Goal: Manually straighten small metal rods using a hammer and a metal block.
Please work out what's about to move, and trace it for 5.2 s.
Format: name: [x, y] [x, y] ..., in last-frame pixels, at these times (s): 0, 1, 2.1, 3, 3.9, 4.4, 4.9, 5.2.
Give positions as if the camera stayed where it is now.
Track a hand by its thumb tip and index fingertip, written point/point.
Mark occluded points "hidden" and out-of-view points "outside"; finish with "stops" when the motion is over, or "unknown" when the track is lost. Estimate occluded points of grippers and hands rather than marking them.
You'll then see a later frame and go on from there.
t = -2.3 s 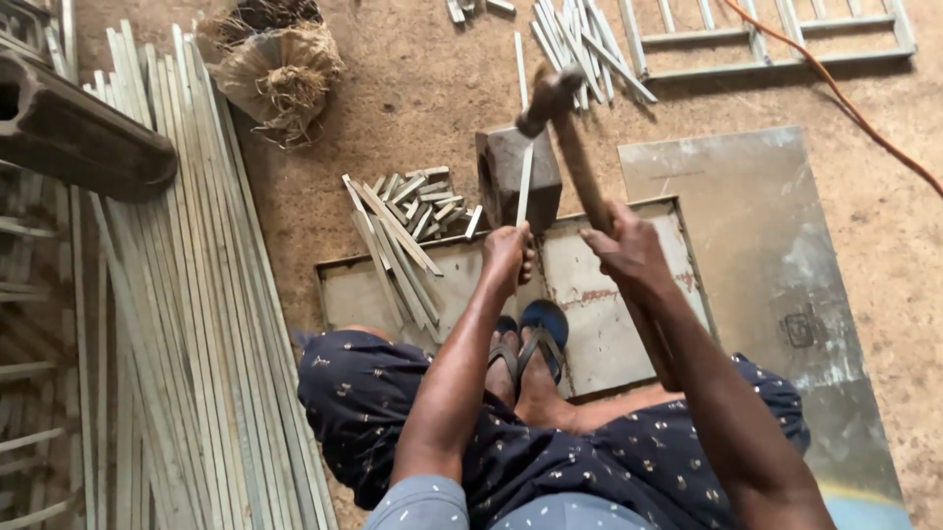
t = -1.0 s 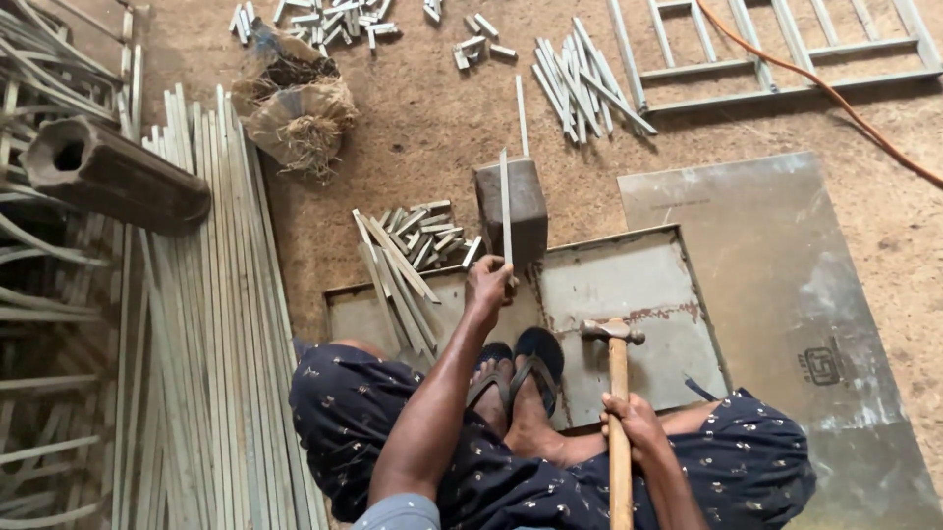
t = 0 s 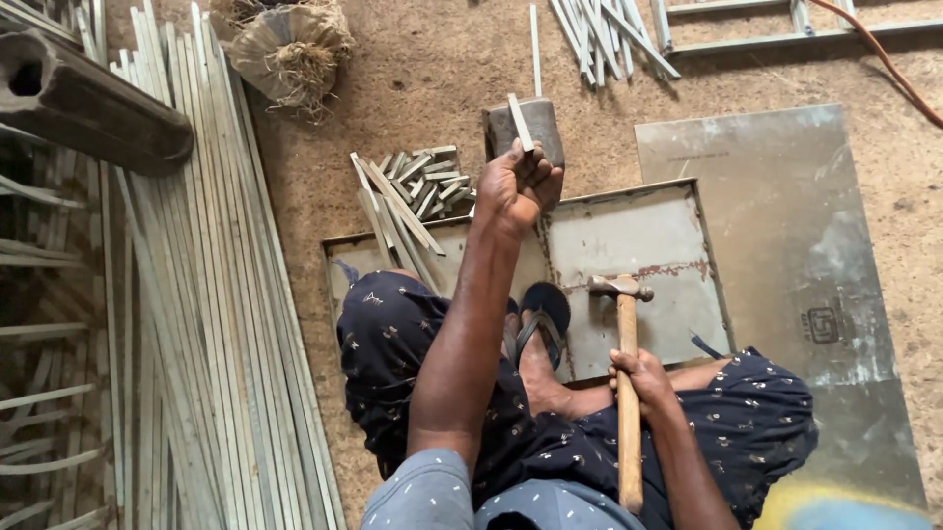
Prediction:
ball-peen hammer with wooden handle: [628, 375] [624, 372] [623, 384] [620, 380] [610, 372] [604, 350] [599, 332] [597, 323]
short square metal rod: [522, 130] [511, 130] [592, 274] [657, 14] stops
left hand: [517, 139]/[532, 147] [505, 147]/[524, 148] [588, 325]/[585, 335] [611, 288]/[610, 280] [648, 260]/[657, 248] [644, 258]/[659, 250] [596, 221]/[607, 211] [567, 203]/[579, 193]
right hand: [612, 351]/[617, 356] [609, 349]/[615, 353] [588, 304]/[581, 289] [591, 278]/[601, 268] [597, 347]/[613, 318] unknown

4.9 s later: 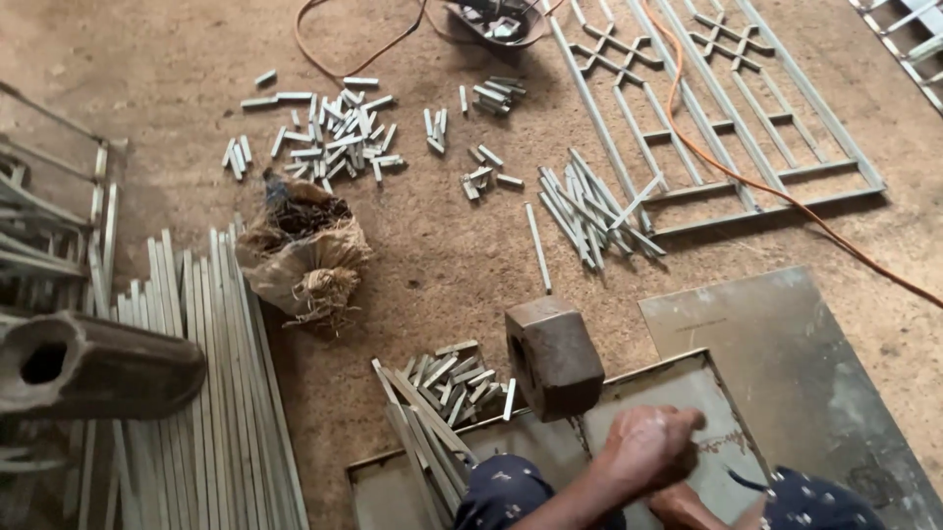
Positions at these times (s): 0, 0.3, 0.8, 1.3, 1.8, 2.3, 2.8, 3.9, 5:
ball-peen hammer with wooden handle: [664, 519] [654, 503] outside outside outside outside outside outside [816, 441]
short square metal rod: hidden hidden hidden hidden hidden [434, 446] [432, 437] [583, 358] [595, 368]
left hand: [687, 442]/[694, 430] [652, 423]/[659, 408] [672, 440]/[659, 421] [555, 412]/[546, 396] [441, 407]/[442, 399] [450, 445]/[428, 450] [453, 439]/[432, 451] [577, 394]/[569, 397] [589, 408]/[586, 423]
right hand: outside/[660, 494] [657, 507]/[668, 467] [657, 508]/[663, 482] [663, 490]/[666, 460] [691, 503]/[697, 466] [683, 490]/[693, 464] [680, 489]/[694, 461] [679, 492]/[685, 483] outside/[807, 498]

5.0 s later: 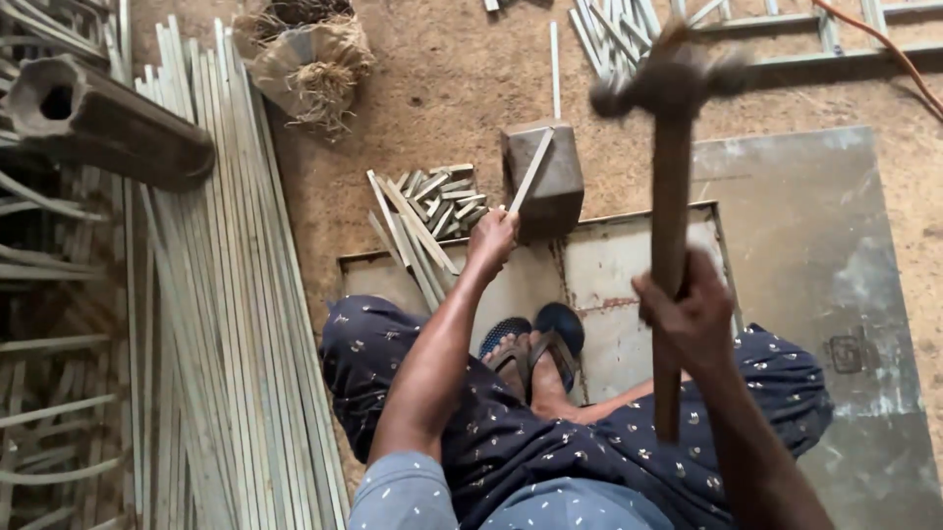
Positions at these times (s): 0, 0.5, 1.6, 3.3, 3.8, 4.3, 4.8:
ball-peen hammer with wooden handle: [670, 213] [638, 187] [615, 335] [607, 310] [601, 326] [585, 367] [585, 367]
short square metal rod: [528, 180] [524, 182] [526, 196] [530, 193] [534, 184] [541, 183] [540, 202]
left hand: [516, 215]/[515, 231] [519, 218]/[520, 232] [505, 240]/[504, 231] [516, 237]/[522, 231] [527, 230]/[536, 224] [538, 229]/[541, 224] [538, 229]/[534, 225]
right hand: [635, 286]/[653, 264] [612, 203]/[627, 182] [602, 335]/[606, 339] [594, 323]/[600, 326] unknown

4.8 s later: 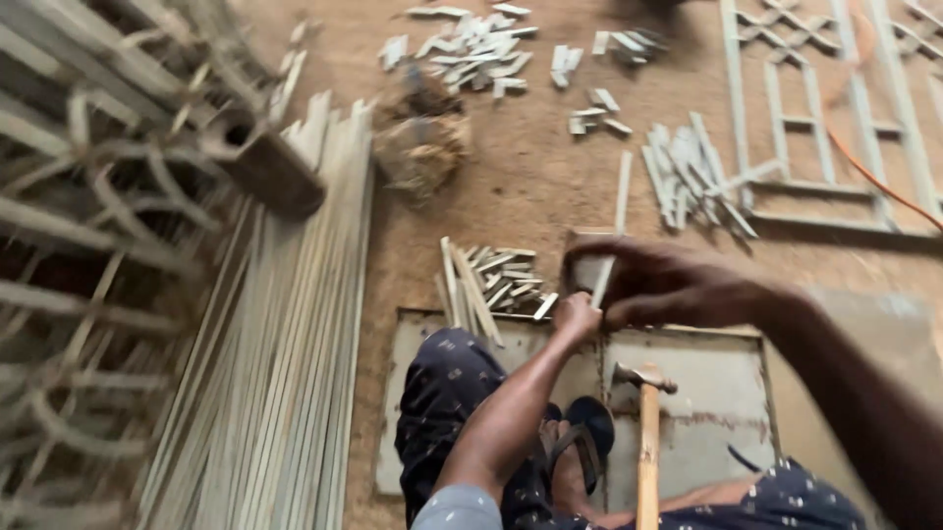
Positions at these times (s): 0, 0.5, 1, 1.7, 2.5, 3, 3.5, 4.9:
ball-peen hammer with wooden handle: [648, 449] [648, 449] [648, 449] [635, 436] [631, 410] [628, 431] [632, 441] [630, 446]
short square metal rod: [601, 286] [585, 277] stops
left hand: [594, 310]/[591, 306] [580, 313]/[578, 313] [578, 305]/[576, 307] stops
right hand: [626, 297]/[608, 252] [775, 33]/outside [664, 221]/[682, 189] [621, 425]/[634, 411] [608, 414]/[626, 402] [615, 420]/[629, 411] stops

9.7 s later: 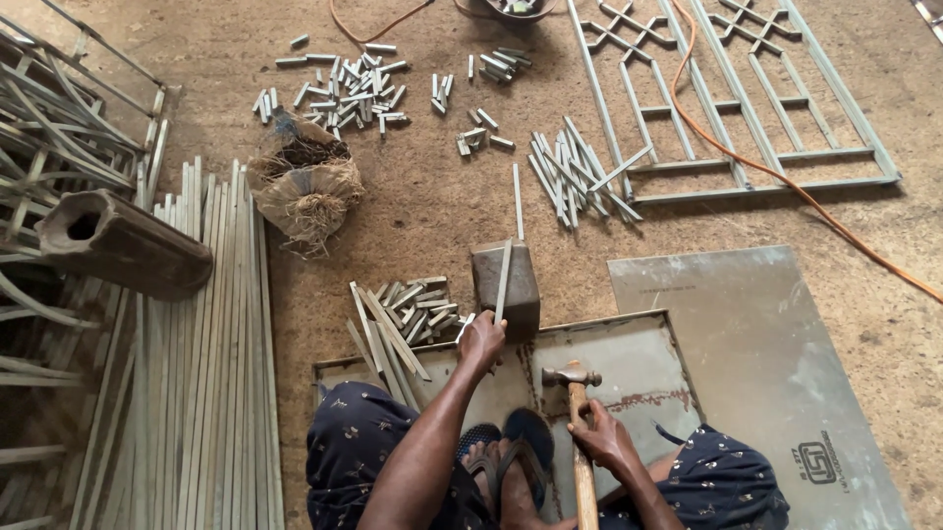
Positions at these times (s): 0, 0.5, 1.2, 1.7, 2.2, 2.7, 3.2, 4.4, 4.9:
ball-peen hammer with wooden handle: [582, 446] [582, 445] [583, 446] [583, 446] [583, 448] [584, 448] [595, 458] [615, 279] [578, 277]
right hand: [569, 426]/[582, 413] [570, 425]/[581, 412] [570, 424]/[583, 412] [571, 425]/[582, 415] [571, 426]/[583, 414] [573, 426]/[583, 414] [581, 437]/[584, 439] [597, 333]/[616, 313] [581, 311]/[594, 284]

